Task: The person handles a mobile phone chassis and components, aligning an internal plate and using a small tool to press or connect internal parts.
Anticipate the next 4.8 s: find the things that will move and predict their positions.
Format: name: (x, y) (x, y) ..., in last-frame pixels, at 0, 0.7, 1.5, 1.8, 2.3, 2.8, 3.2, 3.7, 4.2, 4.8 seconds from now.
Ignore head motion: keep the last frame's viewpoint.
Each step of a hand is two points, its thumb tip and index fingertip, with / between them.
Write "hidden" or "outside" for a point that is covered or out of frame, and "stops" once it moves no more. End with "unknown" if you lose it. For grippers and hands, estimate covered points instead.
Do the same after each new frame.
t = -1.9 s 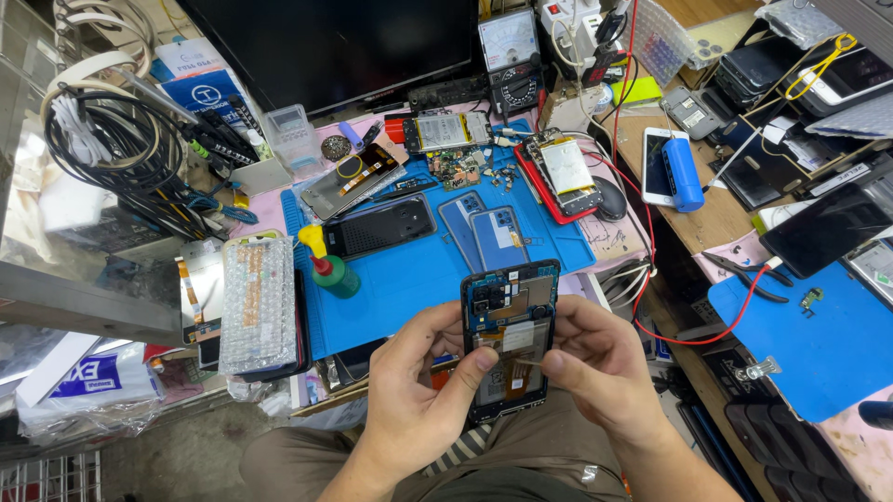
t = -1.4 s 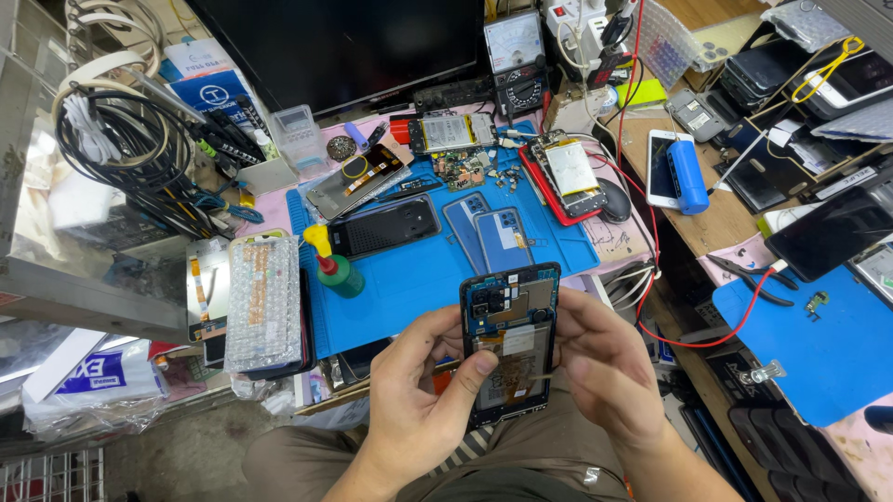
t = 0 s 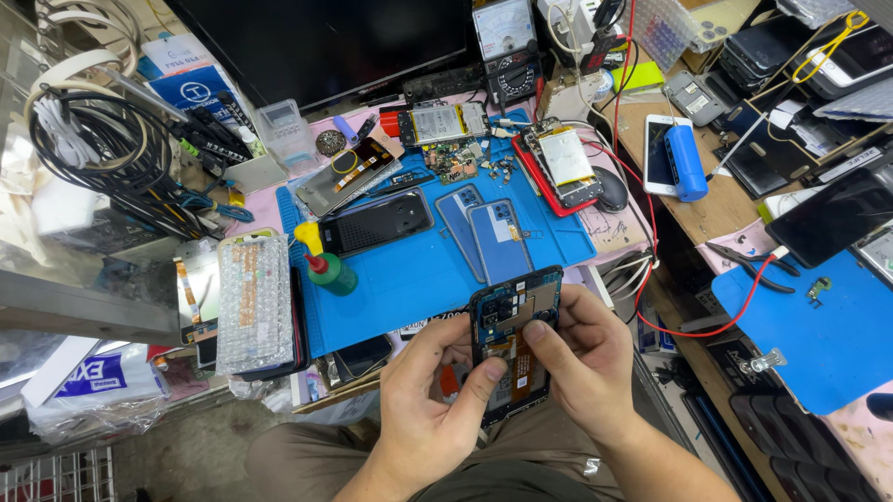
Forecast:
open phone chassis with battery: (513, 344) (503, 337) (505, 343) (507, 346) (503, 344) (463, 309) (471, 314) (469, 320) (466, 325) (459, 322)
left hand: (500, 363)/(482, 319) (505, 346)/(475, 304) (508, 357)/(485, 319) (507, 362)/(489, 324) (499, 354)/(477, 324) (463, 319)/(448, 283) (471, 326)/(461, 291) (470, 337)/(456, 301) (468, 342)/(453, 301) (461, 337)/(445, 296)
right hand: (534, 325)/(527, 295) (518, 315)/(512, 293) (518, 327)/(514, 303) (521, 329)/(516, 309) (512, 328)/(510, 301) (463, 375)/(472, 293) (466, 382)/(474, 298) (466, 389)/(473, 311) (462, 396)/(478, 307) (459, 393)/(468, 305)

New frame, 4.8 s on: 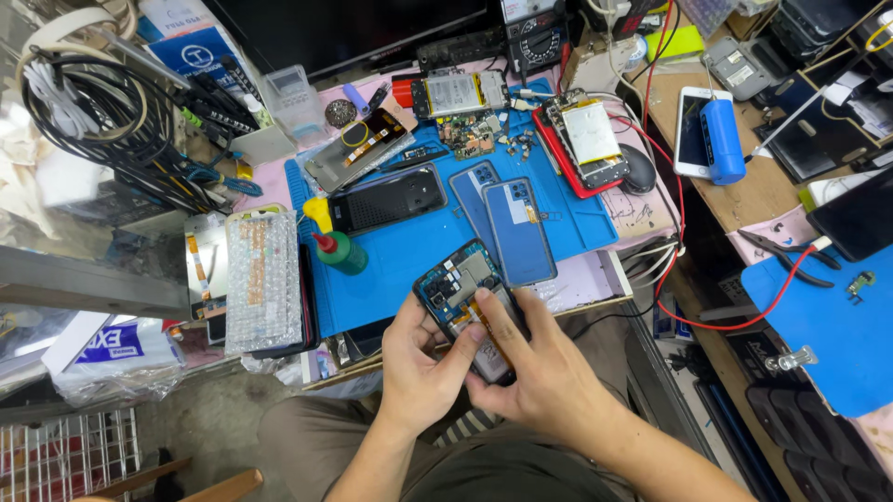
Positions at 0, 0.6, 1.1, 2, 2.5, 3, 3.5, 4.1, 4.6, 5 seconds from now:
open phone chassis with battery: (474, 311) (471, 314) (468, 313) (466, 323) (464, 326) (462, 332) (460, 336) (462, 344) (465, 322) (468, 312)
left hand: (477, 327)/(460, 283) (474, 326)/(456, 285) (471, 326)/(453, 283) (440, 304)/(445, 281) (441, 303)/(444, 282) (438, 316)/(440, 288) (437, 315)/(438, 290) (427, 316)/(418, 257) (420, 284)/(423, 273) (416, 264)/(422, 257)
right hand: (472, 383)/(485, 295) (471, 383)/(471, 301) (467, 379)/(469, 300) (507, 341)/(495, 326) (504, 350)/(491, 332) (503, 358)/(491, 338) (499, 365)/(492, 346) (508, 371)/(501, 351) (536, 357)/(527, 329) (552, 332)/(535, 314)

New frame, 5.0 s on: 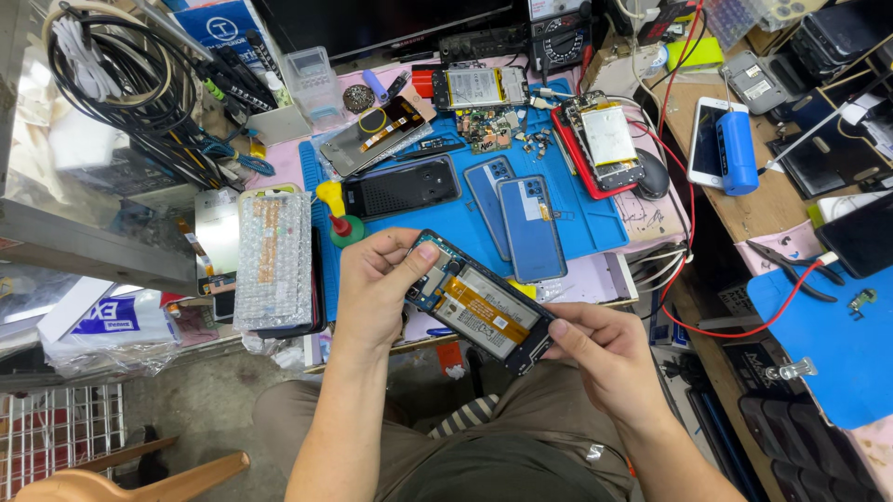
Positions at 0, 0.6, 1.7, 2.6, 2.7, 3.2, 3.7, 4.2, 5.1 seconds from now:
open phone chassis with battery: (479, 301) (470, 273) (458, 289) (444, 278) (447, 280) (458, 286) (457, 295) (432, 300) (425, 315)
blue phone back cover with orange tab: (532, 229) (532, 229) (532, 229) (528, 223) (530, 225) (550, 242) (553, 248) (602, 240) (570, 205)
left hand: (431, 249)/(437, 243) (480, 295)/(480, 270) (457, 332)/(464, 261) (445, 319)/(440, 246) (447, 318)/(443, 251) (453, 318)/(454, 255) (448, 322)/(449, 271) (427, 314)/(425, 279) (417, 322)/(408, 280)
right hand: (561, 327)/(545, 308) (541, 302)/(523, 290) (516, 318)/(496, 314) (560, 262)/(551, 272) (558, 261)/(552, 271) (581, 283)/(543, 250) (574, 297)/(568, 245) (612, 284)/(604, 241) (577, 250)/(577, 229)

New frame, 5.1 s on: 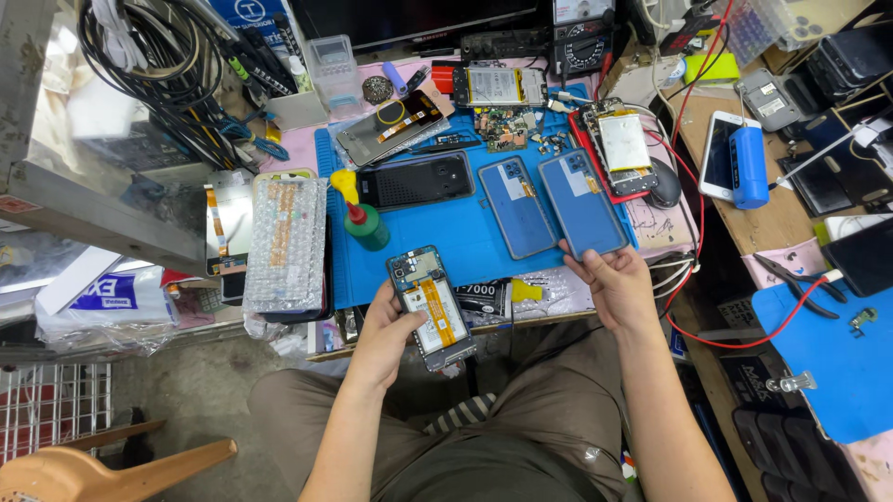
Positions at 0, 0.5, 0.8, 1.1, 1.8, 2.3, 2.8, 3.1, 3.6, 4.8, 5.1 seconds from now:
open phone chassis with battery: (431, 308) (433, 308) (436, 306) (433, 310) (443, 301) (467, 283) (469, 282) (467, 284) (481, 295) (482, 303) (484, 306)
blue phone back cover with orange tab: (583, 205) (561, 210) (525, 215) (522, 212) (620, 125) (618, 133) (625, 147) stops
blue phone back cover: (518, 208) (518, 208) (518, 208) (518, 208) (599, 97) (597, 103) hidden hidden hidden hidden hidden
black internal cover plate: hidden hidden hidden hidden (524, 214) (524, 214) (519, 216) (521, 205) (479, 247) (485, 255) (487, 258)
left hand: (424, 314)/(415, 272) (425, 314)/(418, 273) (428, 315)/(421, 273) (426, 316)/(418, 273) (436, 308)/(428, 266) (460, 290)/(452, 250) (462, 289)/(455, 247) (461, 289)/(454, 246) (470, 305)/(469, 252) (472, 315)/(473, 257) (474, 317)/(474, 257)
right hand: (586, 250)/(586, 230) (562, 264)/(568, 238) (536, 261)/(556, 257) (522, 253)/(568, 237) (607, 173)/(659, 122) (580, 183)/(611, 152) (504, 243)/(538, 223) (513, 234)/(533, 201) (498, 280)/(485, 232) (508, 287)/(491, 238) (510, 288)/(492, 239)

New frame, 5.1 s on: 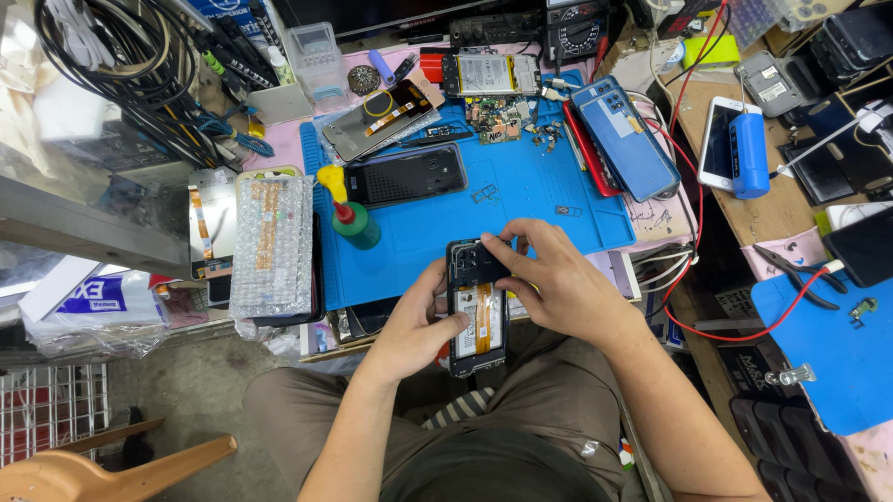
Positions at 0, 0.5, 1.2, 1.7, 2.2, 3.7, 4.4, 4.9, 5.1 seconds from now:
open phone chassis with battery: (477, 307) (477, 311) (479, 314) (479, 320) (453, 272) (470, 256) stops
black internal cover plate: (477, 264) (478, 266) (481, 269) (481, 273) (434, 233) (430, 256) stops
left hand: (467, 319)/(467, 256) (468, 321)/(467, 260) (457, 282)/(476, 274) (457, 284)/(473, 277) (422, 248)/(434, 250) (422, 277)/(434, 216) (425, 272)/(432, 223) (425, 286)/(431, 221) (424, 287)/(431, 223)
right hand: (503, 290)/(484, 240) (504, 292)/(484, 241) (505, 299)/(488, 247) (512, 279)/(493, 248) (522, 253)/(526, 237) (530, 273)/(539, 265) (468, 289)/(448, 272) stops

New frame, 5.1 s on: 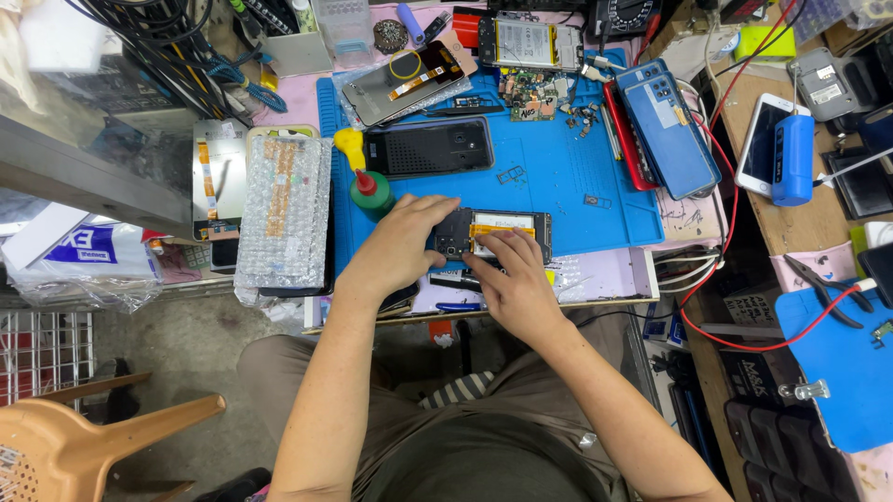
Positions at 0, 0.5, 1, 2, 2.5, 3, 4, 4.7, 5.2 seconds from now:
open phone chassis with battery: (491, 237) (490, 237) (491, 236) (494, 236) (494, 236) (496, 237) (501, 241) (509, 288) (517, 312)
black internal cover plate: (453, 233) (452, 233) (452, 232) (456, 231) (465, 231) (458, 233) (459, 235) (511, 242) (526, 277)
left hand: (441, 268)/(455, 201) (434, 255)/(452, 199) (436, 254)/(451, 204) (432, 250)/(455, 208) (449, 231)/(458, 207) (453, 217)/(456, 206) (455, 227)/(463, 208) (502, 270)/(486, 225) (506, 300)/(499, 265)
right hand: (485, 276)/(466, 257) (483, 274)/(466, 257) (482, 276)/(464, 256) (471, 282)/(453, 257) (475, 293)/(457, 259) (473, 298)/(454, 263) (478, 296)/(460, 259) (529, 255)/(527, 246) (539, 273)/(540, 262)

